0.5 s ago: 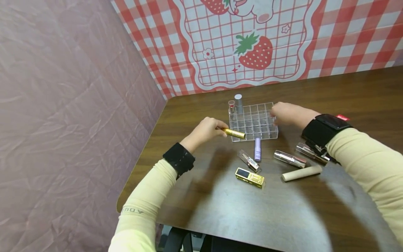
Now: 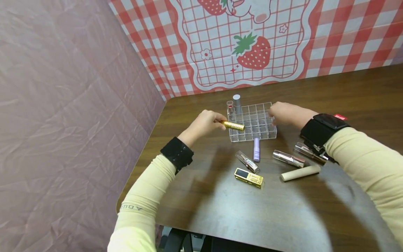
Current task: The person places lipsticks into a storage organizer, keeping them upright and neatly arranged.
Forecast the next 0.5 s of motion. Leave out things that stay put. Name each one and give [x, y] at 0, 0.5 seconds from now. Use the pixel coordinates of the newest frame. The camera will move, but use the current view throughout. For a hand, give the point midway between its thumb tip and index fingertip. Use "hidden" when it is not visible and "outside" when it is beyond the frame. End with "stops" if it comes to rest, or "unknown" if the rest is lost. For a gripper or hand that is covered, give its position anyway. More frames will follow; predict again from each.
gold bullet-shaped lipstick: [232, 125] [234, 117]

